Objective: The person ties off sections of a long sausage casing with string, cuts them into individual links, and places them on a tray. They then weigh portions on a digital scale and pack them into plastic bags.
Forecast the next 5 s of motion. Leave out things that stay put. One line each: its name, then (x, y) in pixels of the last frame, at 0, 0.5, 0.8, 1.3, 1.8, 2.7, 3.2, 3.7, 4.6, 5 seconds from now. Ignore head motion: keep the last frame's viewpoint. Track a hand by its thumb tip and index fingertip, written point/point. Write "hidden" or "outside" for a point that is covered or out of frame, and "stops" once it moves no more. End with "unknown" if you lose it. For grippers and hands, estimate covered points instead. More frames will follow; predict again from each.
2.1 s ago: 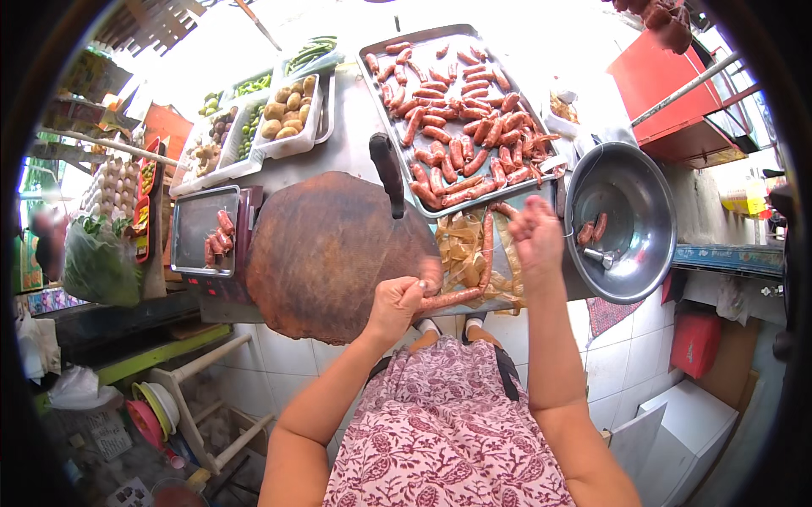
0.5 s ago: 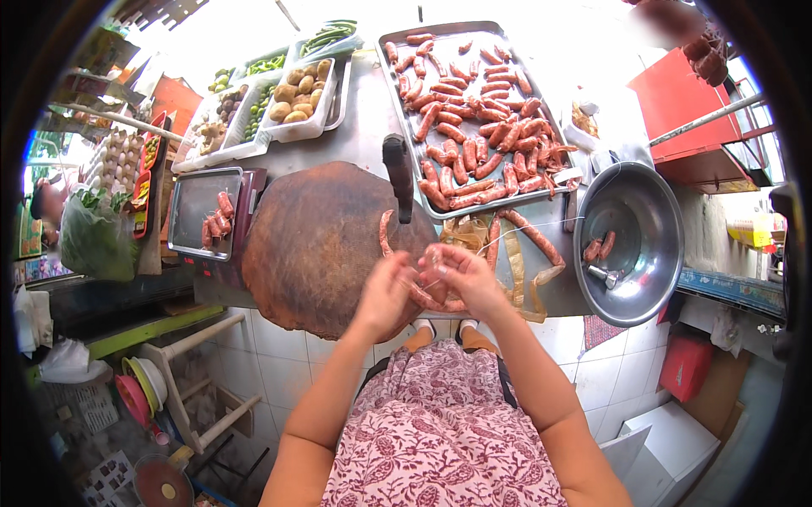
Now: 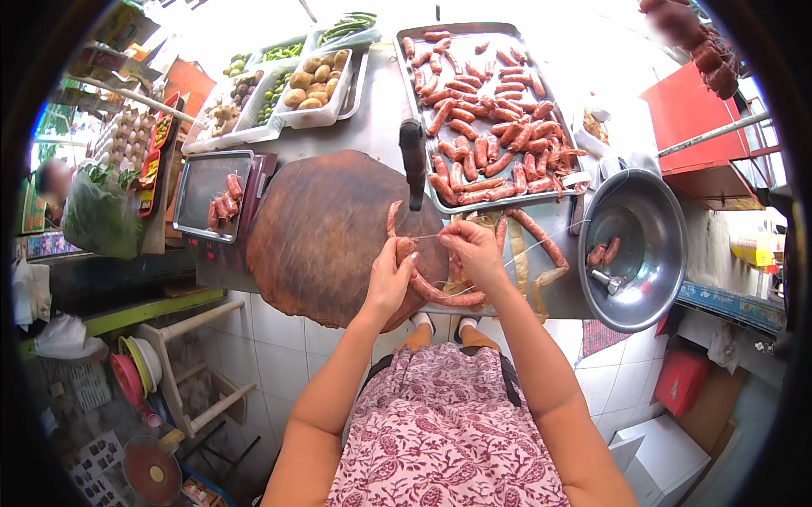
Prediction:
long stuffed sausage casing: (467, 300) (442, 302) (442, 302) (442, 302) (442, 302) (442, 302) (442, 302) (439, 296) (500, 257) (505, 261)
thin white string: (510, 260) (525, 247) (528, 250) (506, 262) (514, 265) (557, 284) (547, 269) (523, 263) (544, 262) (552, 263)
left hand: (412, 254)/(410, 245) (251, 223)/(238, 222) (233, 212)/(215, 212) (445, 296)/(448, 293) (471, 289)/(490, 281) (490, 312)/(497, 294) (473, 306)/(477, 298) (418, 272)/(426, 277) (449, 304)/(445, 268) (448, 304)/(461, 310)
right hand: (444, 239)/(441, 241) (479, 266)/(479, 267) (477, 272)/(476, 272) (452, 294)/(451, 290) (479, 292)/(472, 287) (490, 303)/(493, 308) (481, 309)/(483, 305) (447, 323)/(433, 314) (451, 286)/(451, 283) (462, 308)/(463, 301)

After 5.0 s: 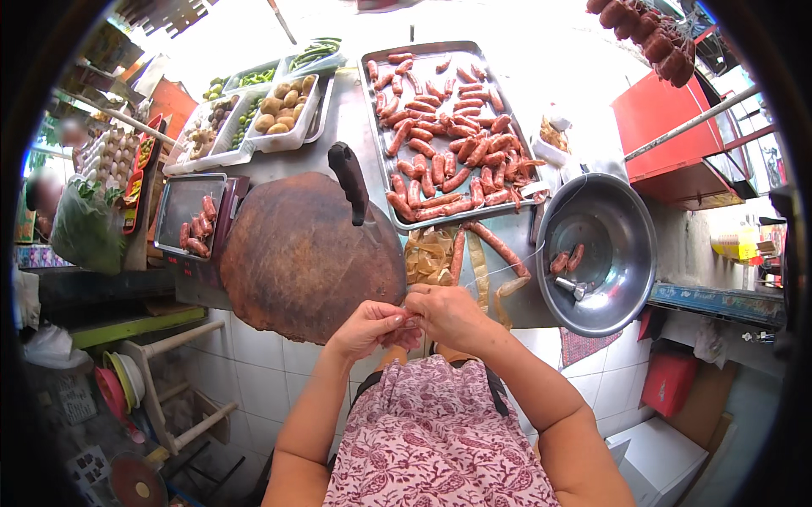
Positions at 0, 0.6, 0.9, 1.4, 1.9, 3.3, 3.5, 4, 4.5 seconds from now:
long stuffed sausage casing: (455, 271) (434, 308) (428, 308) (416, 317) (428, 312) (426, 316) (426, 316) (448, 291) (429, 316)
thin white string: (502, 270) (488, 264) (500, 259) (484, 241) (496, 252) (510, 270) (502, 271) (480, 297) (497, 281)
left hand: (400, 314)/(415, 320) (373, 300)/(378, 311) (376, 299)/(377, 318) (360, 247)/(361, 240) (378, 287)/(389, 295) (413, 300)/(415, 296) (411, 301)/(415, 297) (378, 296)/(364, 305) (402, 318)/(394, 305)
right hand: (415, 318)/(415, 311) (456, 254)/(449, 255) (448, 225)/(444, 232) (412, 242)/(412, 239) (432, 259)/(432, 259) (422, 298)/(424, 299) (422, 303)/(423, 299) (405, 331)/(394, 324) (419, 289)/(411, 253)

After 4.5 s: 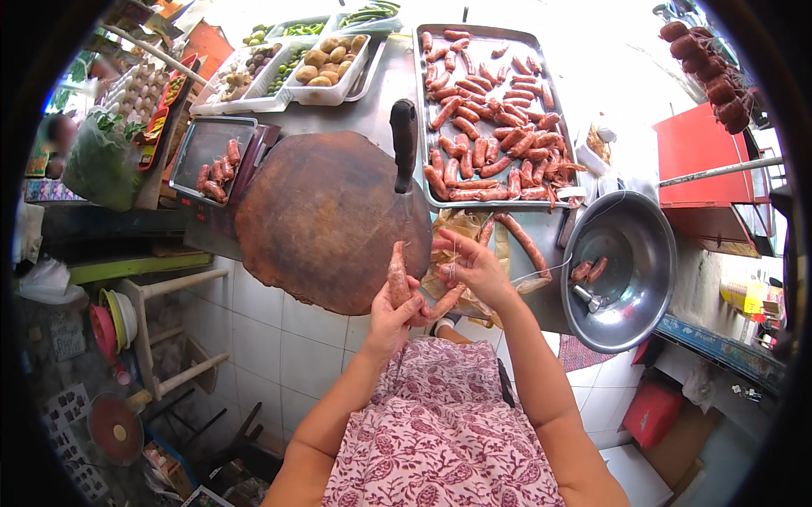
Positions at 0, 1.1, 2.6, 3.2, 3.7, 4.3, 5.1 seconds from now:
long stuffed sausage casing: (449, 299) (479, 273) (475, 262) (464, 267) (455, 269) (419, 293) (460, 255)
thin white string: (523, 278) (570, 262) (539, 284) (553, 245) (512, 254) (503, 237) (494, 235)
left hand: (422, 297)/(415, 281) (452, 292)/(455, 314) (459, 315)/(453, 319) (425, 294)/(419, 301) (394, 301)/(394, 316) (397, 237)/(397, 244) (408, 261)/(415, 255)
right hand: (443, 270)/(441, 232) (493, 300)/(469, 268) (460, 287)/(453, 268) (508, 224)/(503, 231) (528, 222)/(522, 223) (426, 253)/(421, 233) (413, 266)/(409, 261)

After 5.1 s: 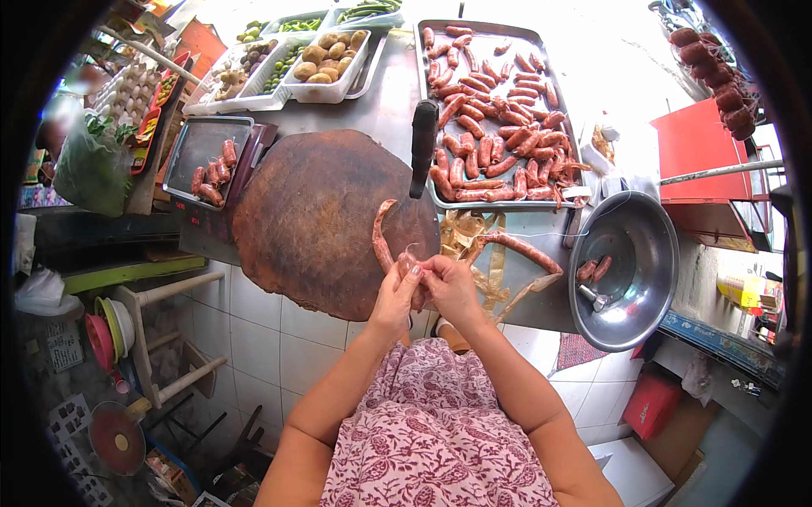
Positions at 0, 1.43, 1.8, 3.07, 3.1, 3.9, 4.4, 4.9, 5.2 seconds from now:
long stuffed sausage casing: (467, 257) (433, 292) stops
thin white string: (501, 236) (530, 228) stops
large steel bowl: (624, 270) (624, 270) (624, 270) (636, 267) (636, 268) (653, 271) (627, 273) (618, 272) (619, 275)
left hand: (417, 265)/(423, 259) (229, 212)/(230, 196) (366, 297)/(381, 287) (490, 321)/(503, 306) (500, 321)/(514, 306) (569, 300)/(575, 289) (477, 269)/(482, 256) (456, 271)/(460, 264) (460, 269)/(466, 259)
right hand: (421, 270)/(416, 265) (523, 330)/(536, 321) (529, 310)/(544, 297) (606, 309)/(609, 299) (605, 307)/(607, 298) (603, 298)/(606, 283) (559, 314)/(571, 294) (524, 320)/(537, 307) (530, 324)/(531, 320)

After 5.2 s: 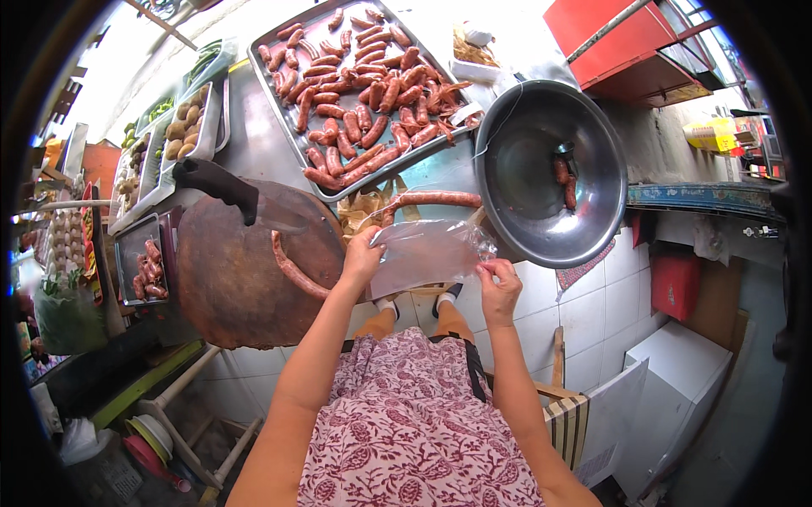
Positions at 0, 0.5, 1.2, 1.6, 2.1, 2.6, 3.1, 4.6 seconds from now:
stack of clear plastic bags: (425, 255) (445, 244) (463, 246) (424, 248) stops
single clear plastic bag: hidden hidden hidden (499, 305) (383, 305) (234, 351) (223, 394) (233, 412)
left hand: (386, 248)/(389, 235) (421, 215)/(436, 199) (435, 261)/(441, 227) (492, 327)/(508, 280) (357, 334)/(363, 335) (228, 363)/(236, 367) (212, 392)/(209, 380) (221, 406)/(216, 389)
right hand: (480, 269)/(480, 265) (474, 254)/(478, 241) (521, 266)/(520, 265) (522, 314)/(513, 319) (452, 281)/(447, 260) (237, 351)/(244, 354) (155, 282)/(145, 259) (165, 272)/(164, 269)

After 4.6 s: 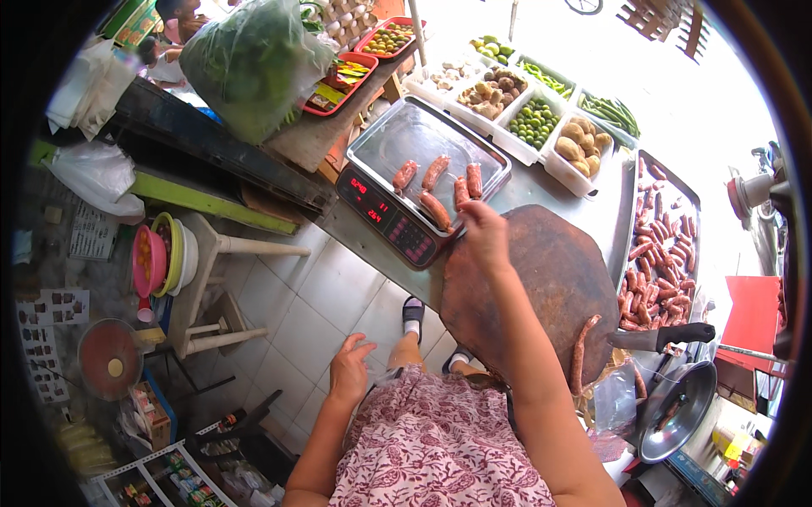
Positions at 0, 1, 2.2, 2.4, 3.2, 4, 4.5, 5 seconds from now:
single clear plastic bag: (368, 378) (393, 282) (354, 229) (376, 234) (410, 313) (387, 252) (432, 280) (444, 300)
short sausage link: (435, 172) (383, 261) (326, 248) (354, 253) (372, 316) (366, 272) (404, 299) (418, 314)
short sausage link: (461, 194) (461, 194) (457, 188) (405, 265) (402, 311) (377, 267) (415, 293) (428, 307)
short sausage link: (435, 210) (435, 210) (435, 210) (435, 210) (435, 210) (459, 217) (433, 281) (440, 297)
left hand: (358, 360)/(370, 341) (393, 292)/(406, 265) (311, 232)/(320, 227) (335, 233)/(347, 225) (353, 318)/(401, 304) (353, 274)/(376, 255) (395, 292)/(426, 282) (402, 276)/(443, 277)
right hand: (467, 211)/(466, 207) (393, 274)/(387, 265) (441, 201)/(451, 193) (407, 254)/(402, 253) (400, 344)/(378, 301) (465, 229)/(465, 213) (451, 303)/(446, 277) (464, 328)/(454, 302)

